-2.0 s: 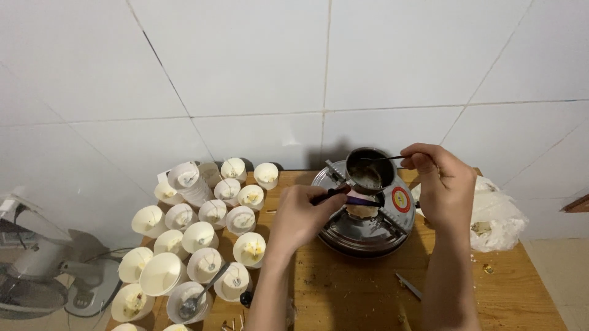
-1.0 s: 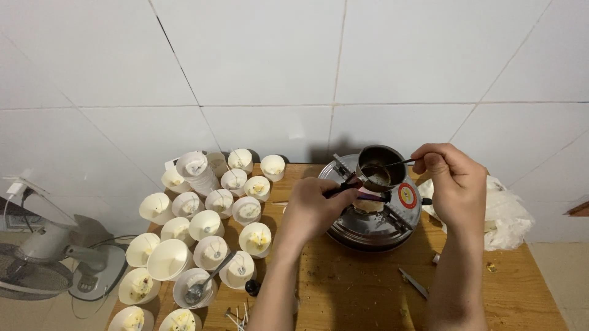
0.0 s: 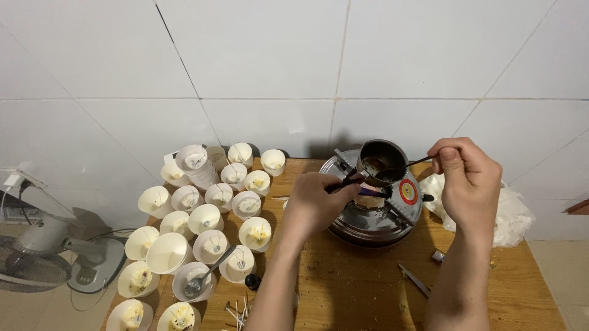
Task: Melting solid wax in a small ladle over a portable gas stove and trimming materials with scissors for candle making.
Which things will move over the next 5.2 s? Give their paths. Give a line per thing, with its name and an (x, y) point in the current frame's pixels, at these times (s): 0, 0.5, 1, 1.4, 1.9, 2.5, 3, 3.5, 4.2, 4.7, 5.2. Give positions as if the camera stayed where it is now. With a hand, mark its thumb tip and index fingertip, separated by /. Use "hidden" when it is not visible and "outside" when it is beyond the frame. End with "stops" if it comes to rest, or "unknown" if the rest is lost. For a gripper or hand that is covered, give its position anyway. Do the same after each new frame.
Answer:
small steel ladle with wooden handle: (382, 163) (383, 164) (386, 162) (388, 162) (380, 143) (389, 148) (385, 149) (381, 148) (380, 137) (374, 139) (378, 142)
metal spoon: (410, 165) (408, 165) (407, 161) (411, 160) (406, 154) (421, 140) (419, 149) (410, 155) (419, 132) (403, 150) (416, 131)
left hand: (358, 186)/(333, 208) (359, 186)/(330, 206) (359, 187)/(337, 207) (358, 191)/(338, 205) (354, 180)/(346, 193) (356, 181)/(353, 184) (349, 184)/(343, 184) (350, 184)/(345, 176) (350, 177)/(342, 188) (350, 178)/(332, 192) (350, 178)/(334, 191)
right hand: (446, 143)/(430, 156) (438, 147)/(422, 159) (437, 146)/(421, 157) (447, 144)/(431, 152) (452, 144)/(436, 146) (476, 133)/(457, 137) (457, 139)/(440, 145) (445, 146)/(432, 148) (481, 133)/(458, 137) (443, 141)/(429, 146) (464, 129)/(442, 131)

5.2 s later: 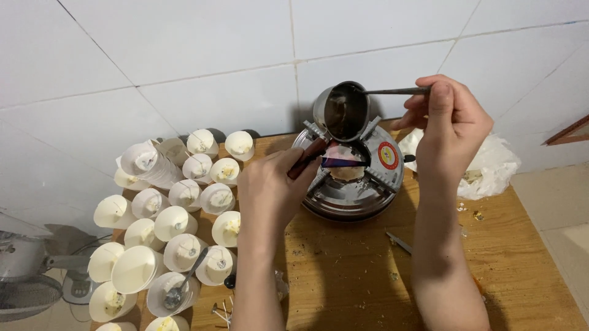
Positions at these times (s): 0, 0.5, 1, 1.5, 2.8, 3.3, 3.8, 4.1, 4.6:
small steel ladle with wooden handle: (342, 111) (338, 108) (341, 111) (344, 118) (353, 113) (313, 200) (289, 262) (294, 253) (293, 250)
metal spoon: (384, 92) (371, 117) (377, 117) (378, 121) (398, 108) (309, 265) stops
left hand: (317, 159)/(301, 177) (314, 163)/(308, 166) (316, 160)/(305, 180) (316, 163)/(307, 185) (329, 168)/(325, 167) (305, 267)/(294, 300) (296, 320)/outside (305, 305)/(304, 325) (326, 310)/(283, 290)
right hand: (440, 83)/(414, 88) (416, 101)/(402, 104) (423, 94)/(402, 104) (422, 96)/(404, 107) (452, 93)/(436, 98) (372, 219)/(377, 217) (383, 234)/(362, 202) (392, 247)/(370, 206) (409, 262)/(390, 214)

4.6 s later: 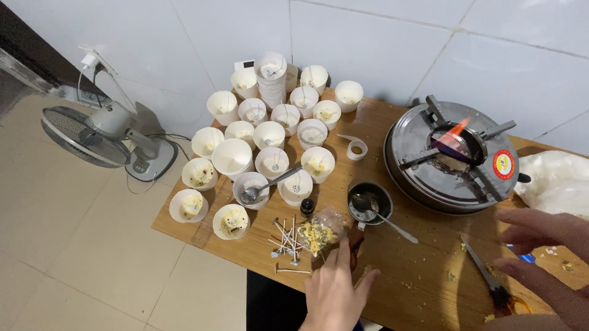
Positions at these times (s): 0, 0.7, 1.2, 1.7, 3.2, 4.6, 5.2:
white paper cup with wick: (348, 96) (348, 96) (347, 94) (351, 67) (429, 272) (426, 268) (425, 268)
left hand: (378, 270)/(343, 236) (364, 273)/(344, 243) (349, 281)/(326, 244) (340, 277)/(321, 243) (286, 279)/(288, 280) (425, 297)/(403, 273) (430, 285)/(410, 266)
right hand: (504, 263)/(505, 212) (399, 149)/(400, 123) (368, 99)/(356, 96) (369, 84)/(371, 91) outside (426, 272)/(423, 266) (417, 274)/(419, 270)

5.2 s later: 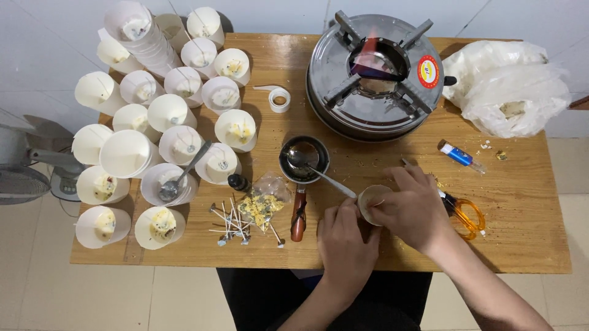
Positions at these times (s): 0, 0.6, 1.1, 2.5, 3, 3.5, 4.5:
small steel ladle with wooden handle: (304, 160) (304, 160) (304, 160) (305, 158) (307, 153) (334, 141) (353, 142)
metal spoon: (321, 175) (321, 175) (321, 175) (321, 175) (321, 175) (321, 175) (375, 147)
white paper cup with wick: (375, 204) (376, 205) (375, 204) (372, 183) (364, 177) (370, 183) (370, 183)
left hand: (381, 220)/(359, 208) (383, 219)/(359, 213) (383, 217)/(358, 205) (318, 214)/(320, 215) (314, 213)/(324, 215) (339, 217)/(350, 222) (356, 221)/(352, 235)
right hand: (370, 210)/(371, 206) (383, 208)/(380, 197) (371, 209)/(367, 206) (364, 205)/(380, 159) (364, 205)/(382, 155) (395, 196)/(419, 144) (412, 159)/(398, 144)

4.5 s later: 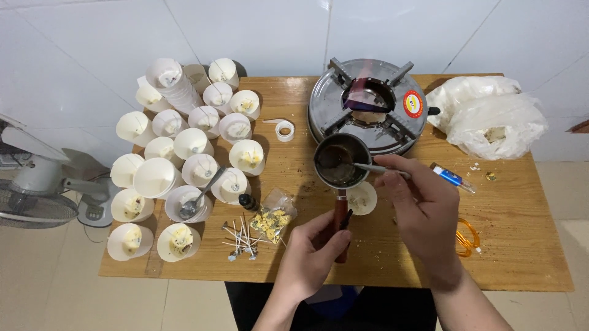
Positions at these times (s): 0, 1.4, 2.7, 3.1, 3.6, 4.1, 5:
small steel ladle with wooden handle: (342, 162) (346, 164) (342, 163) (349, 164) (357, 163) (366, 163) (374, 167)
metal spoon: (366, 167) (370, 167) (380, 158) (385, 161) (396, 161) (405, 161) (415, 165)
left hand: (348, 230)/(345, 242) (345, 231)/(349, 230) (338, 230)/(336, 232) (339, 230)/(339, 223) (337, 224)/(340, 202) (337, 222)/(345, 203) (342, 227)/(350, 207)
right hand: (388, 174)/(378, 162) (403, 167)/(388, 176) (423, 164)/(406, 168) (424, 166)/(408, 170) (433, 167)/(417, 171) (444, 168)/(427, 171) (456, 172)/(440, 177)

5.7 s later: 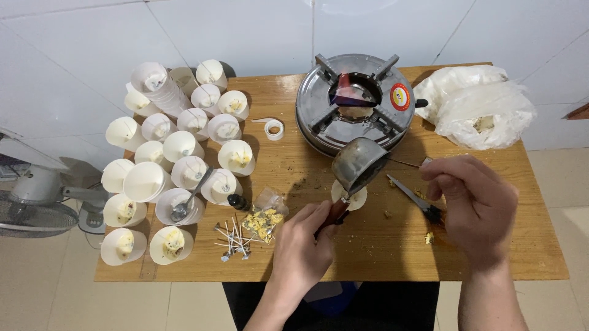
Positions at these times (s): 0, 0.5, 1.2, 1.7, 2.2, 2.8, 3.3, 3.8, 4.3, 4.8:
small steel ladle with wooden handle: (360, 165) (359, 166) (354, 168) (350, 167) (346, 166) (345, 162) (349, 157) (355, 156) (359, 156) (363, 162)
metal spoon: (400, 163) (400, 165) (397, 166) (394, 166) (390, 165) (390, 162) (395, 160) (393, 169) (394, 176) (397, 188)
left hand: (328, 229)/(336, 208) (327, 229)/(333, 214) (321, 232)/(330, 211) (319, 232)/(327, 215) (315, 231)/(326, 213) (312, 226)/(318, 203) (312, 220)/(322, 195) (318, 217)/(329, 201) (320, 214)/(331, 195) (315, 217)/(334, 198)
right hand: (443, 167)/(426, 173) (443, 169)/(425, 175) (442, 170)/(424, 176) (435, 170)/(419, 177) (427, 169)/(411, 175) (427, 166)/(410, 172) (429, 164)/(412, 169) (438, 177)/(414, 187) (434, 189)/(421, 196) (443, 200)/(424, 214)

